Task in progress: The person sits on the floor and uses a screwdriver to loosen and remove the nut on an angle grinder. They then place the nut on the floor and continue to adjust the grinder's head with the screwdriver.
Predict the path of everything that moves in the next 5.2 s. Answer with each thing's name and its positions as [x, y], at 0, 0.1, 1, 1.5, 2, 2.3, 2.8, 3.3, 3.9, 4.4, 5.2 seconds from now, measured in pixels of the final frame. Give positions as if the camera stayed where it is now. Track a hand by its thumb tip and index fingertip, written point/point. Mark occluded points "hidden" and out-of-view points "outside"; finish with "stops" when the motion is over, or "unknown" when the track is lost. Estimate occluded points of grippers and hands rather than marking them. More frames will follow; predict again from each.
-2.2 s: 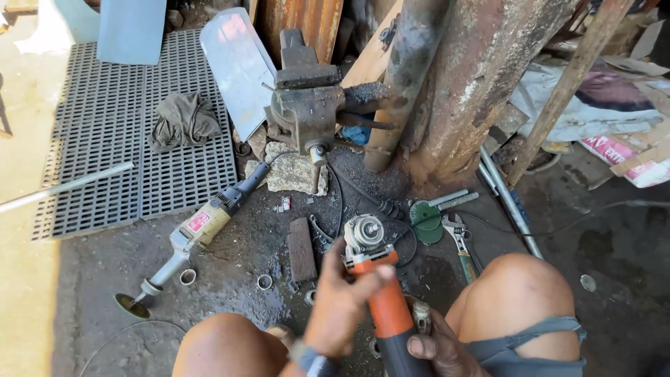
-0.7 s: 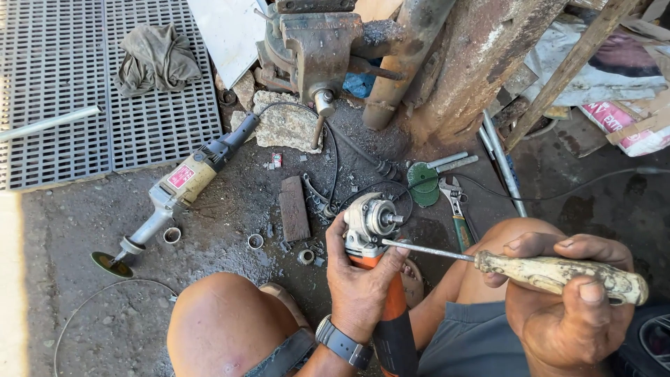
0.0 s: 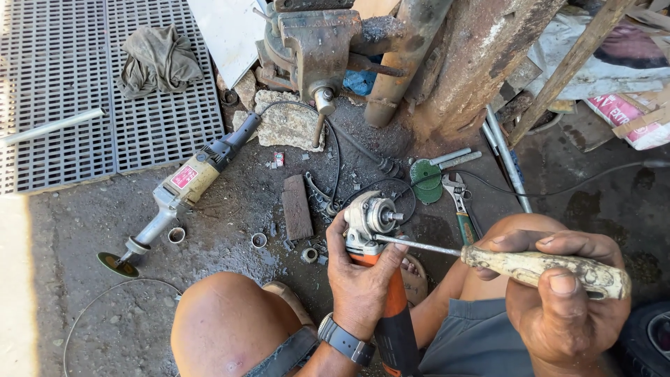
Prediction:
orange and black angle grinder: [392, 290] [391, 290] [392, 294] [392, 291] [389, 271] [395, 271] [399, 299] [394, 300] [395, 299] [395, 299] [393, 280]
screwdriver with worn cream handle: [502, 263] [504, 263] [509, 261] [514, 259] [427, 238] [434, 239] [528, 248] [529, 252] [519, 242] [510, 246] [528, 252]
left hand: [401, 243]/[356, 210] [402, 244]/[357, 210] [404, 246]/[359, 209] [412, 249]/[349, 211] [406, 260]/[352, 214] [412, 263]/[362, 215] [414, 259]/[366, 213] [407, 256]/[363, 214] [409, 256]/[362, 215] [413, 257]/[362, 214] [421, 263]/[368, 217]
right hand: [552, 269]/[547, 245] [554, 269]/[550, 246] [540, 265]/[571, 239] [473, 252]/[478, 249] [399, 234]/[406, 243] [407, 233]/[421, 253] [570, 217]/[539, 211] [611, 265]/[583, 236] [601, 245]/[566, 231] [595, 244]/[555, 236] [581, 259]/[565, 233]

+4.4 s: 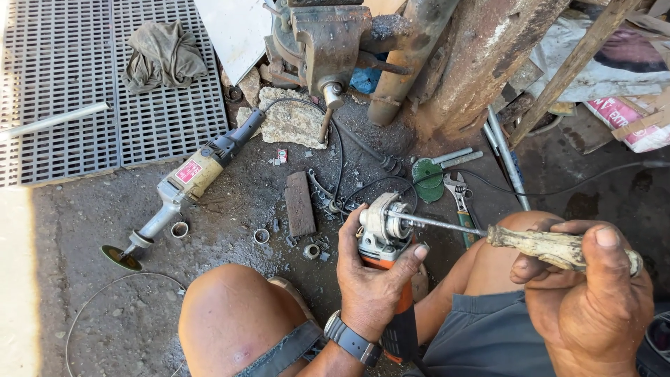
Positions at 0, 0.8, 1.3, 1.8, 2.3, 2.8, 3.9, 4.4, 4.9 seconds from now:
orange and black angle grinder: [401, 291] [399, 273] [404, 277] [405, 280] [403, 278] [403, 279] stops
screwdriver with worn cream handle: [515, 240] [531, 247] [535, 253] [546, 254] [539, 250] [531, 260] [540, 267] [540, 245] [539, 245]
left hand: [419, 250]/[369, 208] [427, 257]/[375, 211] [433, 262]/[382, 212] [434, 266]/[388, 212] [431, 263]/[386, 212] [432, 265]/[390, 212] [435, 275]/[395, 219] stops
right hand: [599, 236]/[559, 230] [584, 253]/[568, 228] [585, 270]/[574, 240] [588, 262]/[565, 252] [584, 287]/[565, 237] [590, 295]/[554, 266] [560, 292]/[544, 245] [553, 272]/[564, 214] [550, 259]/[561, 224]

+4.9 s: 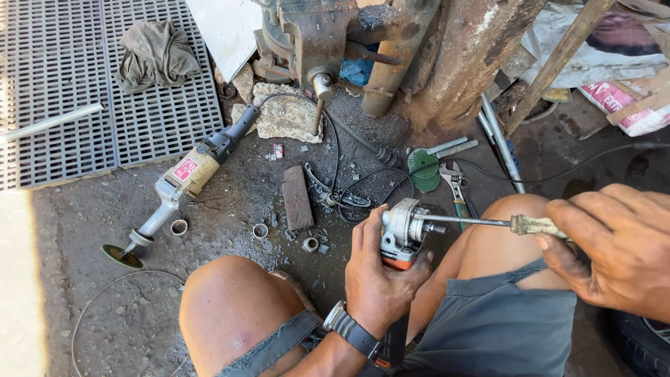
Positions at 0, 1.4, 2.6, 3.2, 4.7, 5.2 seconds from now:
orange and black angle grinder: [400, 268] [398, 268] [418, 261] [395, 287] stops
screwdriver with worn cream handle: [529, 225] [527, 248] [431, 205] [476, 188] [494, 260] [500, 235]
left hand: [427, 255]/[386, 206] [429, 256]/[390, 205] [442, 252]/[399, 207] [415, 244]/[387, 203] [405, 232]/[376, 205] [413, 240]/[382, 204]
right hand: [540, 238]/[550, 204] [558, 248]/[534, 239] [443, 215]/[454, 215] [481, 222]/[476, 201] [525, 285]/[507, 241] [520, 281]/[507, 230]

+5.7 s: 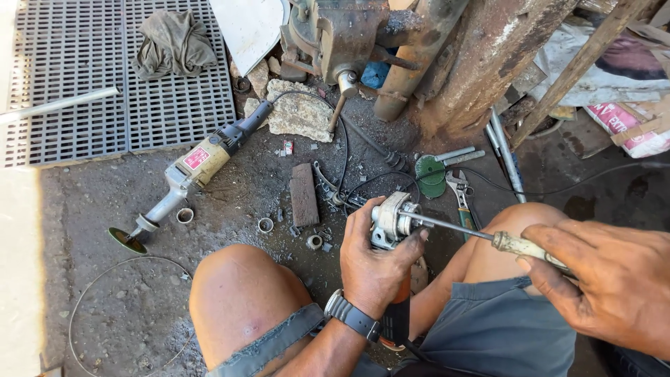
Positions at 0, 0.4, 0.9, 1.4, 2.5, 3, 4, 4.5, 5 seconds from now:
screwdriver with worn cream handle: [507, 243] [510, 235] [513, 231] [507, 243] [501, 232] [497, 235] [496, 220] [500, 229] [495, 234]
right hand: [527, 258]/[523, 236] [529, 250]/[533, 225] [520, 247]/[521, 222] [527, 270]/[520, 229] [513, 256]/[509, 217] [514, 257]/[504, 223] [526, 245]/[497, 203] [521, 240]/[506, 220] [519, 250]/[506, 226]

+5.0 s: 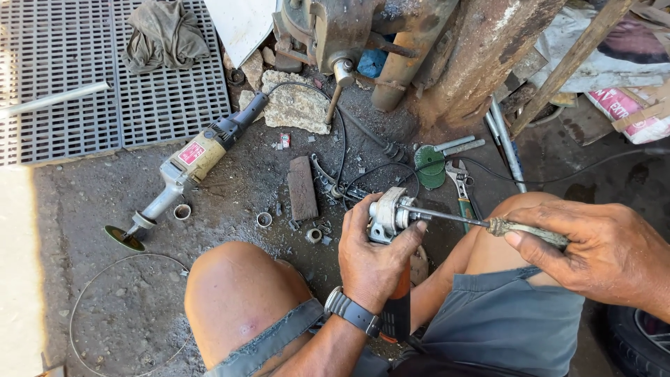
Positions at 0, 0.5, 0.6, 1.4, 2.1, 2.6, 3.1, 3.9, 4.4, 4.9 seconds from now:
orange and black angle grinder: [401, 280] [401, 281] [401, 280] [401, 280] [400, 278] [400, 280] [402, 282] [405, 273] [406, 279] [444, 272]
screwdriver with worn cream handle: [496, 225] [498, 228] [501, 227] [500, 227] [500, 209] [501, 204] [499, 180] [410, 210] [441, 179] [481, 269]
left hand: [418, 228]/[386, 198] [423, 230]/[391, 198] [422, 230]/[389, 197] [421, 231]/[389, 197] [416, 226]/[382, 195] [416, 228]/[383, 196] [424, 230]/[389, 198] [431, 229]/[397, 200] [431, 226]/[393, 197] [396, 217]/[396, 193]
right hand: [521, 241]/[508, 217] [521, 243]/[509, 219] [528, 247]/[519, 216] [523, 238]/[515, 221] [506, 217]/[517, 203] [516, 214]/[515, 194] [485, 199]/[488, 198] [416, 218]/[432, 208] [432, 195]/[440, 196] [491, 316]/[443, 269]

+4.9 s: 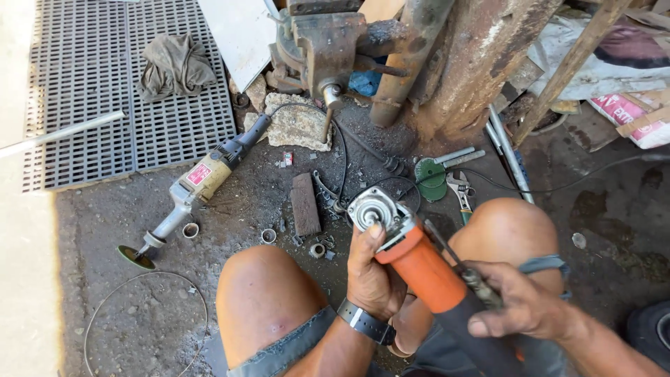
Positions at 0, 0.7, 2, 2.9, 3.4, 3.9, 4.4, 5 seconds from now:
orange and black angle grinder: [431, 281] [526, 263] [564, 242] [607, 243] [562, 240] [555, 245] stops
screwdriver with worn cream handle: [469, 276] [572, 231] [617, 204] [637, 223] [553, 185] [639, 248] [640, 233] [624, 229]
left hand: [382, 228]/[384, 205] [468, 235]/[435, 208] [483, 245]/[484, 234] [524, 241]/[521, 236] [505, 256]/[492, 206] [501, 260]/[485, 209] [515, 267]/[482, 214] [514, 265]/[484, 216]
right hand: [478, 323]/[435, 278] [570, 256]/[554, 225] [601, 217]/[594, 203] [619, 233]/[621, 218] [559, 208]/[568, 175] outside outside outside

